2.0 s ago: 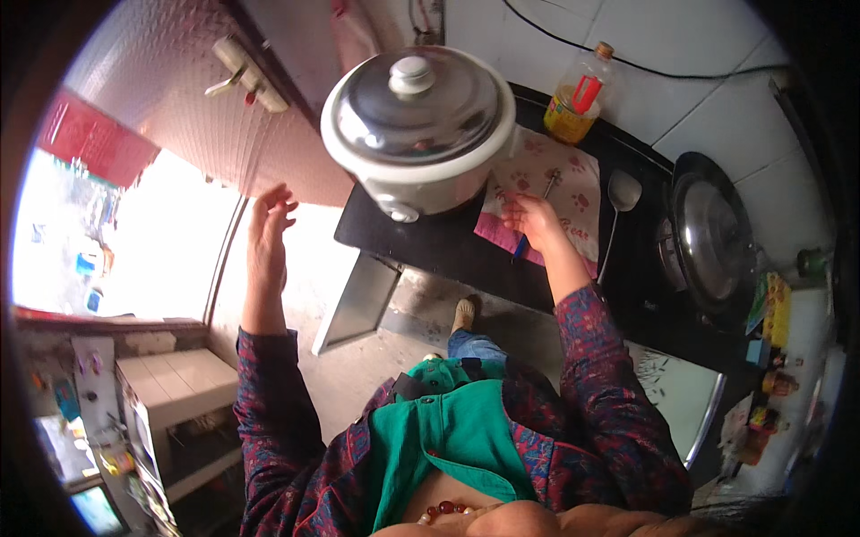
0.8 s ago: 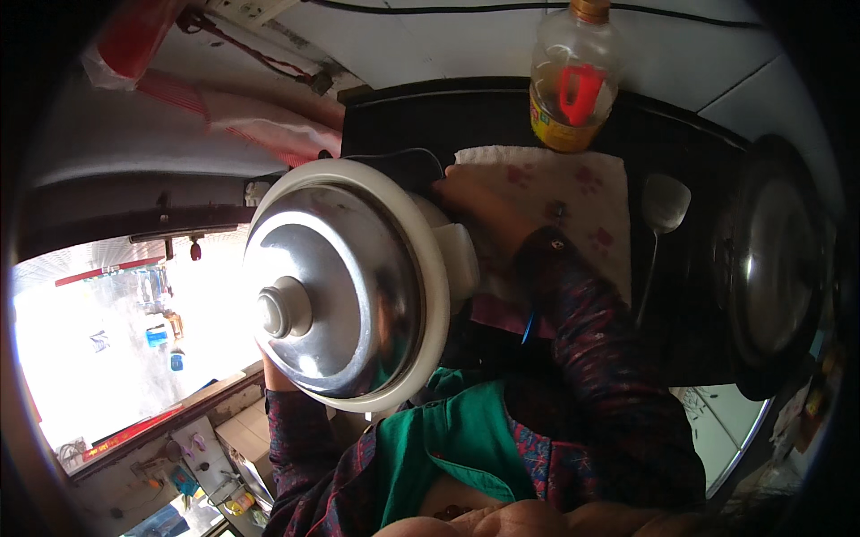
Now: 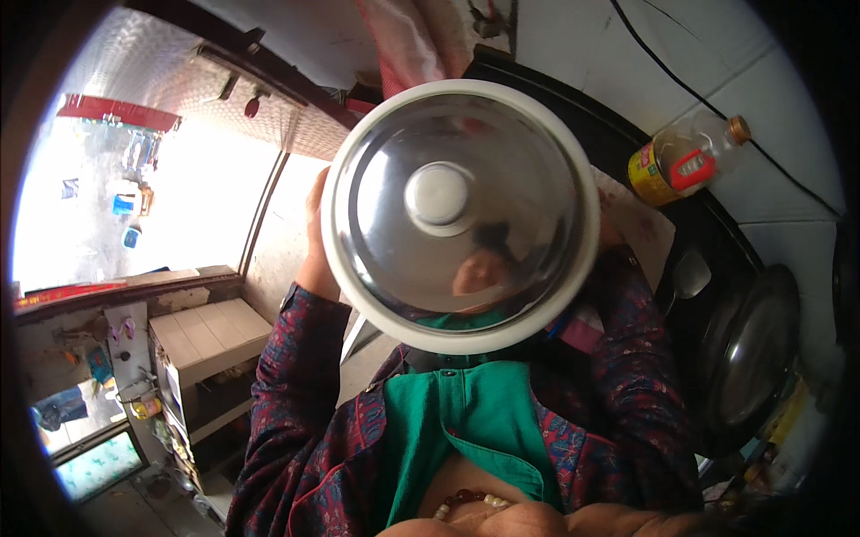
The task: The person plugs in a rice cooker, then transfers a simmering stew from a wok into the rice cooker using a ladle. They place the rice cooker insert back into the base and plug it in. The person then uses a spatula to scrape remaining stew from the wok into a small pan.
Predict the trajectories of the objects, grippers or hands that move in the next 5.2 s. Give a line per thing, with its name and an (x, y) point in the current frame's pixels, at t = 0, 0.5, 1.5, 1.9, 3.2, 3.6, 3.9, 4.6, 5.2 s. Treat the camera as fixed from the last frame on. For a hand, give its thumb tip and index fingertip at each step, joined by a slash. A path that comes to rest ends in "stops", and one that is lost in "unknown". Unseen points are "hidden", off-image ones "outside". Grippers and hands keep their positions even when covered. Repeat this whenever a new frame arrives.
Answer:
black power cord with plug: (477, 127) (442, 112) (442, 112) (442, 112) (447, 107) (343, 42) (247, 72) (143, 136) (150, 103)
left hand: (340, 178)/(357, 166) (331, 218)/(348, 200) (447, 386)/(458, 366) (399, 367)/(419, 357) (432, 102)/(435, 91) (313, 36)/(318, 16) (207, 37)/(225, 10) (55, 156)/(51, 153) unknown
right hand: (564, 201)/(557, 180) (618, 211)/(612, 199) (454, 401)/(457, 387) (470, 392)/(469, 379) (586, 357)/(610, 333) outside unknown

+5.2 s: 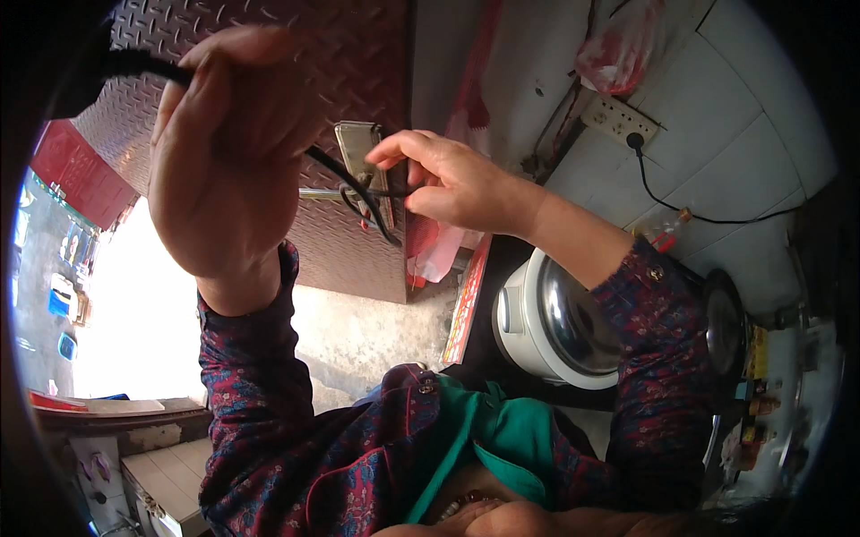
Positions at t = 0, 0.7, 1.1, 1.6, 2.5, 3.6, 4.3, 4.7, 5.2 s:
black power cord with plug: (329, 164) (325, 215) (342, 284) (289, 330) (463, 174) (434, 239) (440, 255) (506, 146) (514, 143)
red braided rope: (564, 101) hidden hidden hidden (591, 27) (586, 25) (582, 54) (591, 26) (599, 28)
left hand: (191, 87)/(267, 45) (389, 326)/(412, 293) (246, 255)/(281, 231) (131, 282)/(138, 273) (552, 36)/(561, 49) (532, 198)/(534, 207) (486, 182)/(491, 181) (578, 58)/(576, 50) (595, 65)/(589, 60)
right hand: (410, 204)/(382, 174) (409, 226)/(408, 231) (425, 288)/(446, 279) (447, 307)/(455, 297) (583, 71)/(576, 61) (591, 28)/(585, 29) (593, 33)/(586, 28) (593, 39)/(584, 27) (599, 45)/(597, 29)

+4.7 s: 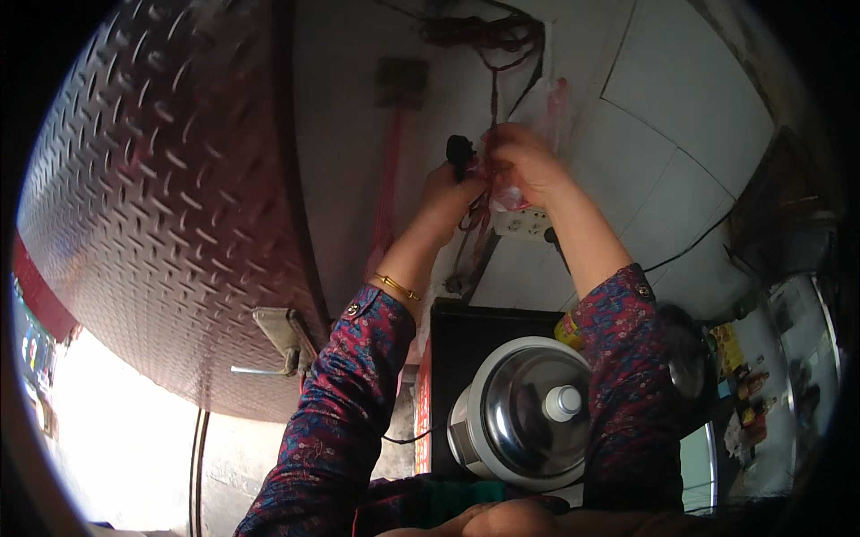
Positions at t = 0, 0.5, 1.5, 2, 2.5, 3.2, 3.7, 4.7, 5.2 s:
steel rice cooker lid with white knob: (540, 409) (540, 409) (540, 409) (540, 409) (540, 409) (540, 409) (540, 409) (654, 411) (656, 474)
black power cord with plug: (423, 289) (427, 286) (437, 276) (431, 257) (501, 201) (461, 216) (414, 228) stops
red braided rope: (489, 141) (495, 140) (498, 129) (483, 139) (480, 139) (426, 138) (436, 151) (461, 183) hidden
left hand: (480, 178)/(478, 167) (498, 181)/(492, 176) (490, 171)/(501, 180) (477, 189)/(483, 200) (474, 206)/(465, 208) (428, 189)/(416, 184) (434, 236)/(435, 215) (388, 373)/(397, 367) (367, 437)/(379, 428)
right hand: (493, 151)/(483, 138) (501, 153)/(497, 134) (479, 120)/(460, 105) (490, 153)/(483, 146) (608, 144)/(601, 139) (568, 301)/(561, 301) (551, 377)/(548, 354) (656, 418)/(654, 406) (668, 476)/(664, 468)

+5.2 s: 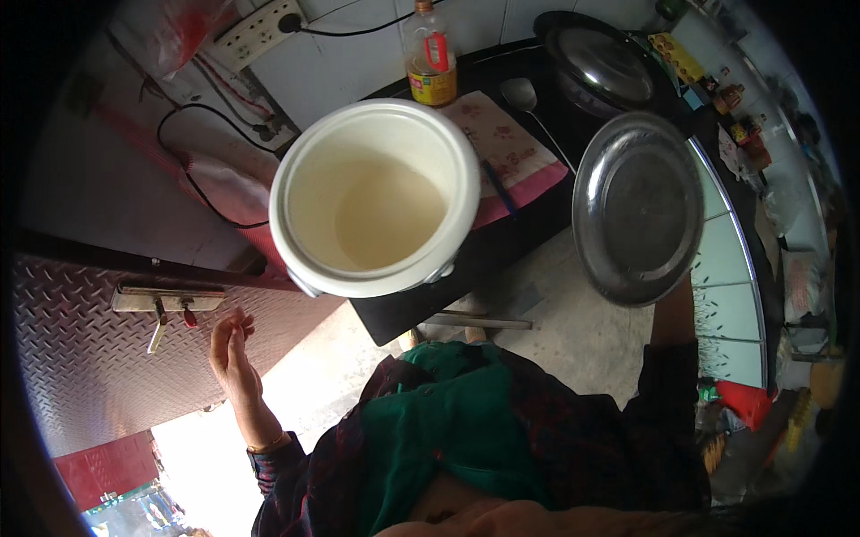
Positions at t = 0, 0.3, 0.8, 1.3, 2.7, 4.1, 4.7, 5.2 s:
steel rice cooker lid with white knob: (637, 208) (606, 243) (615, 275) (652, 290) (493, 182) (516, 193) stops
blue-handled stick lighter: (494, 181) (494, 181) (494, 181) (494, 181) (497, 503) (745, 197) (769, 124) (772, 77)
left hand: (233, 328)/(238, 312) (279, 359)/(284, 344) (373, 412)/(372, 396) (517, 267)/(512, 241) (535, 502)/(523, 498) (739, 232)/(736, 217) (756, 141)/(761, 127) (761, 75)/(762, 71)
right hand: (646, 207)/(637, 197) (627, 229)/(613, 229) (641, 269)/(626, 262) (672, 283)/(665, 278) (489, 173)/(484, 141) (745, 235)/(736, 224) (759, 185)/(754, 173) (774, 193)/(769, 184)

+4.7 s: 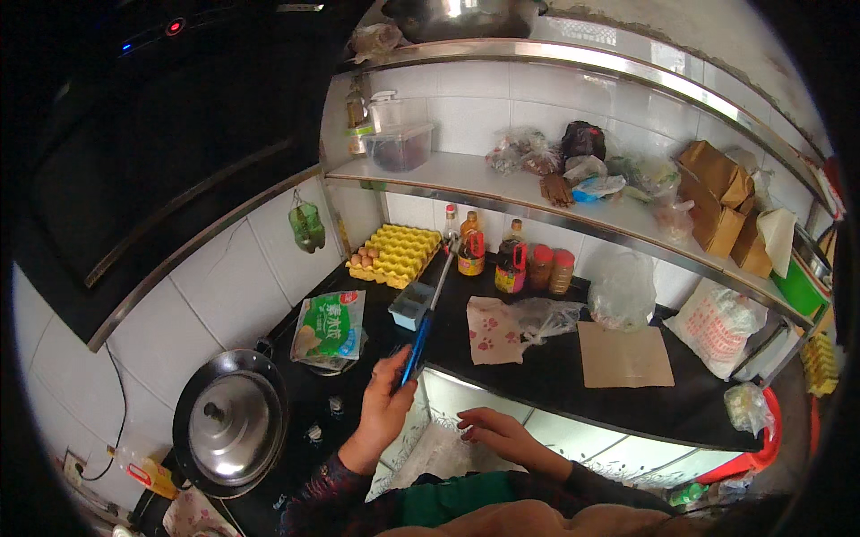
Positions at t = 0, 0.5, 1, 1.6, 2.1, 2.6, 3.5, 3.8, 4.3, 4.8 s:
blue-handled stick lighter: (427, 320) (457, 171) (440, 167) (440, 172) (440, 172) (440, 172) hidden hidden hidden hidden
left hand: (412, 384)/(407, 349) (436, 194)/(435, 184) (427, 180)/(425, 177) (481, 358)/(488, 338) outside outside outside outside outside outside
right hand: (473, 433)/(460, 416) (545, 378)/(532, 368) (574, 358)/(562, 350) (530, 379)/(512, 379) (464, 515)/(449, 525) outside outside outside outside outside

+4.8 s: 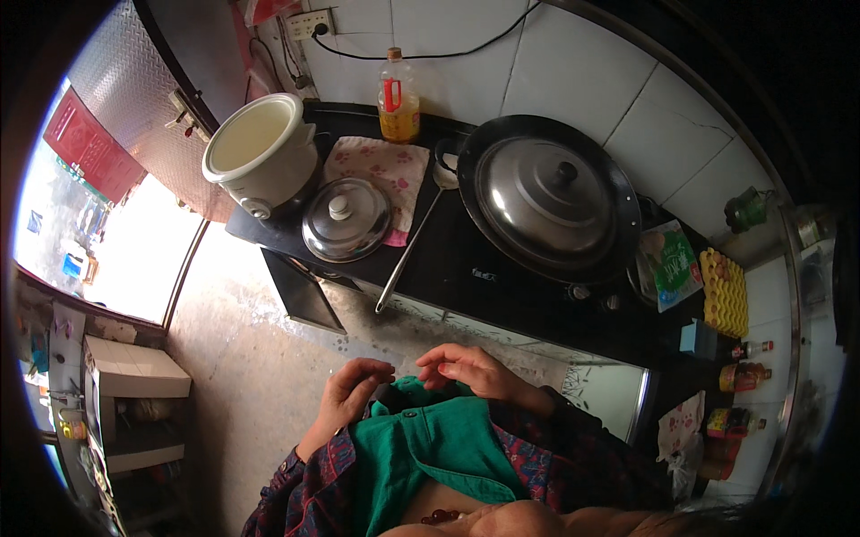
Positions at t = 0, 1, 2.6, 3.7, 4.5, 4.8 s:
large steel wok lid with black knob: (548, 193) (541, 193) (594, 152) (580, 159) (550, 189) (541, 195)
left hand: (375, 378)/(386, 370) (379, 389)/(389, 378) (396, 389)/(404, 377) stops
right hand: (440, 367)/(419, 364) (559, 178)/(555, 159) (622, 135)/(617, 136) (610, 135)/(606, 138) (569, 159)/(574, 151) (558, 165)/(562, 157)

